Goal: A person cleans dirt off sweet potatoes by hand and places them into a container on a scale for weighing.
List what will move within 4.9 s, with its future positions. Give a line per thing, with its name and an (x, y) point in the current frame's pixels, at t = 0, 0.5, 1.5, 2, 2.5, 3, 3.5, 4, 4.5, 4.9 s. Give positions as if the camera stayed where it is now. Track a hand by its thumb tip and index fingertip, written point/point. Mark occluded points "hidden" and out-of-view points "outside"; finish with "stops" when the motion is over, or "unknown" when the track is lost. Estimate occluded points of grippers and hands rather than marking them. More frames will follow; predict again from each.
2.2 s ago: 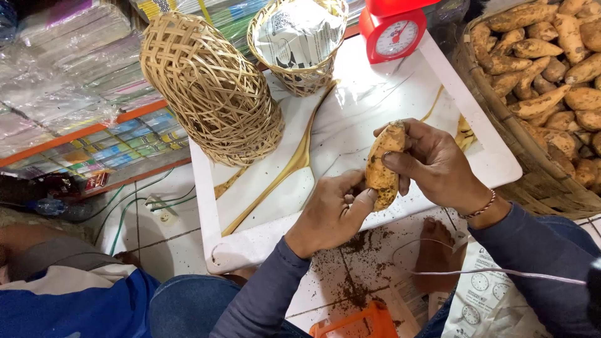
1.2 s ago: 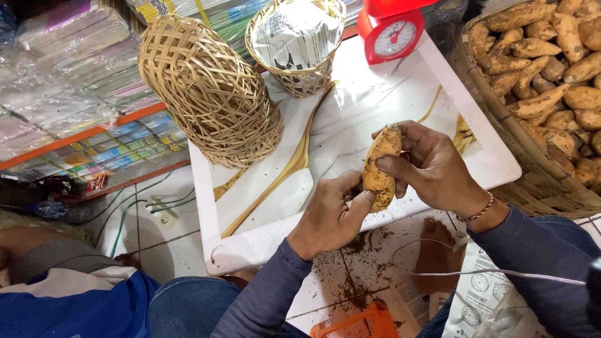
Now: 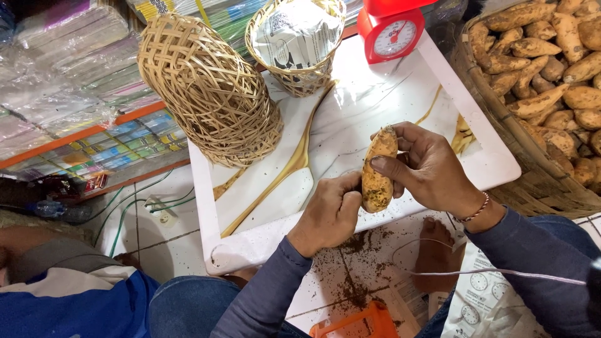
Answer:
tapered sweet potato with a dirt patch: (378, 170) (375, 169) (354, 177) (342, 186) (359, 158) (359, 161) stops
left hand: (356, 192)/(370, 204) (358, 191)/(358, 153) (263, 148)/(310, 122) (266, 148)/(321, 121) (307, 146)/(326, 130) (337, 178)/(341, 137) (323, 159)/(338, 137) (342, 178)/(335, 126) (344, 180)/(345, 135) (348, 181)/(344, 128)
right hand: (379, 159)/(376, 142) (406, 169)/(402, 157) (358, 206)/(358, 157) (351, 204)/(348, 168) (385, 159)/(354, 170) (386, 164)/(351, 153) (386, 168)/(350, 156) (380, 173)/(348, 161) (379, 178)/(348, 162) (380, 180)/(358, 152)

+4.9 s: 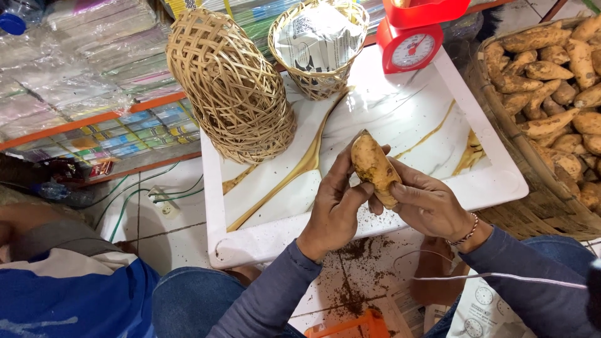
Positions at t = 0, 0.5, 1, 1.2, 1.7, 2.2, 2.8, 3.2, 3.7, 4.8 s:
tapered sweet potato with a dirt patch: (375, 169) (373, 169) (375, 169) (380, 167) (388, 164) (381, 170) stops
left hand: (367, 185)/(366, 133) (362, 192)/(369, 136) (362, 190)/(377, 142) (338, 164)/(358, 148) (344, 156)/(356, 147) (367, 176)/(358, 135) (353, 180)/(354, 138) (361, 180)/(356, 144) (363, 179)/(356, 151) (364, 176)/(351, 138)
right hand: (395, 187)/(374, 158) (394, 190)/(374, 159) (397, 186)/(372, 160) (402, 180)/(373, 150) (417, 170)/(379, 166) (409, 180)/(376, 173) (406, 177)/(372, 161) (406, 180)/(372, 164) (405, 177)/(373, 158) (410, 178)/(375, 169)

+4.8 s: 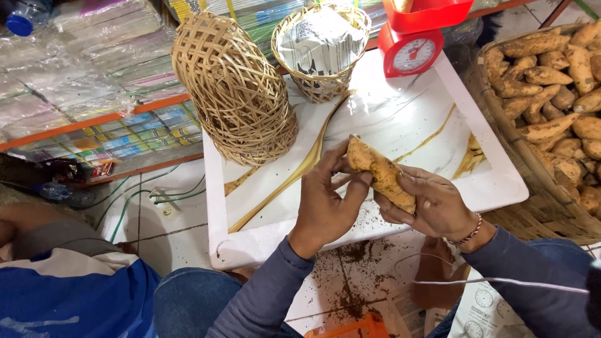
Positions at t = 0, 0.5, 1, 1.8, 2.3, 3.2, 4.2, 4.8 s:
left hand: (364, 178)/(352, 140) (357, 184)/(357, 147) (361, 188)/(358, 150) (368, 191)/(363, 153) (359, 189)/(360, 154) (353, 179)/(366, 163) (385, 192)/(345, 129) (375, 201)/(373, 149)
right hand: (410, 180)/(375, 171) (411, 182)/(375, 174) (407, 178)/(370, 174) (408, 177)/(374, 180) (404, 180)/(374, 175) (409, 177)/(373, 185) (395, 168)/(362, 161) (395, 156)/(374, 166)

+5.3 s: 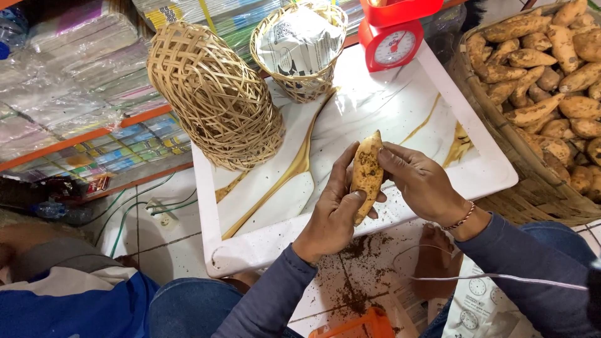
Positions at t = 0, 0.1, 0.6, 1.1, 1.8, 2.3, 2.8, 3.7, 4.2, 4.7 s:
tapered sweet potato with a dirt patch: (367, 176) (367, 176) (365, 178) (367, 175) (361, 177) (360, 176) (369, 165) (367, 172) outside (394, 2)
left hand: (359, 193)/(353, 143) (358, 192)/(357, 145) (352, 186)/(357, 147) (363, 201)/(357, 146) (351, 179)/(357, 150) (355, 198)/(358, 148) (371, 188)/(364, 165) (379, 202)/(374, 203) (368, 242)/(363, 234) (365, 237)/(365, 230)
right hand: (393, 151)/(371, 163) (387, 147)/(365, 165) (388, 151)/(371, 172) (387, 150)/(369, 164) (371, 156)/(357, 173) (369, 155)/(355, 172) (393, 147)/(365, 138) (360, 183)/(352, 159) outside outside

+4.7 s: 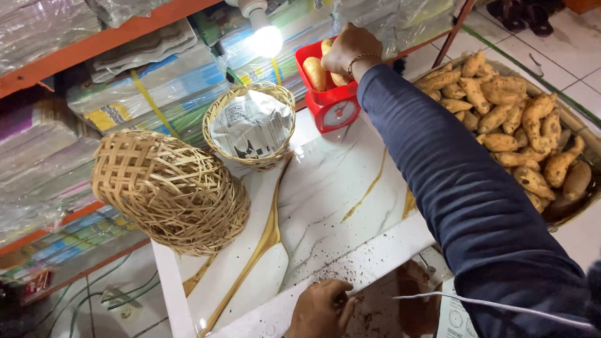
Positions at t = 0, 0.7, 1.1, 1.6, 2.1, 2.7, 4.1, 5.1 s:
tapered sweet potato with a dirt patch: (334, 62) (329, 57) (350, 67) stops
curved sweet potato: hidden hidden hidden hidden hidden (539, 163) (371, 255) (378, 258)
left hand: (351, 301)/(350, 293) (354, 301)/(352, 291) (347, 301)/(348, 288) (344, 299)/(349, 297) (339, 303)/(334, 293) (359, 288)/(357, 257) (365, 258)/(381, 256) (385, 278)/(369, 227)
right hand: (333, 60)/(347, 44) (341, 67)/(347, 55) (330, 55)/(333, 38) (517, 165)/(515, 162) (510, 169)/(518, 160) (564, 144)/(545, 130) (388, 224)/(356, 225) (380, 222)/(371, 239)

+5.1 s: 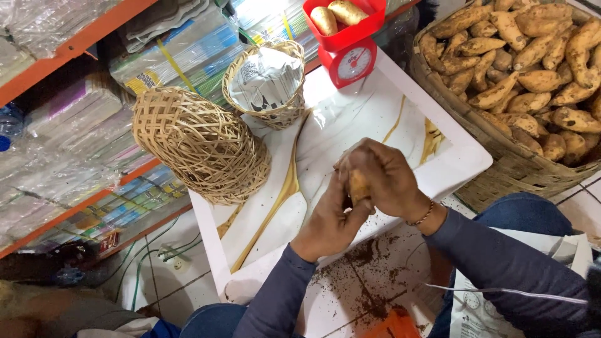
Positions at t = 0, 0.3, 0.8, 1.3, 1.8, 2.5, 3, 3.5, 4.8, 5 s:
curved sweet potato: (358, 185) (355, 179) (355, 177) (350, 175) (352, 176) (347, 196) (350, 198) (350, 199) (356, 181) (350, 178)
left hand: (367, 205)/(352, 161) (362, 197)/(349, 159) (368, 193)/(347, 167) (368, 192)/(349, 167) (365, 190)/(356, 166) (344, 190)/(357, 174) (344, 193)/(360, 190) (346, 198)/(361, 179) (355, 199)/(358, 165) (355, 197)/(352, 167)
right hand: (355, 150)/(350, 167) (371, 169)/(336, 162) (369, 163)/(333, 153) (363, 174)/(334, 151) (361, 149)/(335, 160) (354, 173)/(332, 179) (354, 171)/(335, 181) (353, 171)/(334, 180) (365, 160)/(342, 169) (364, 187)/(332, 165)

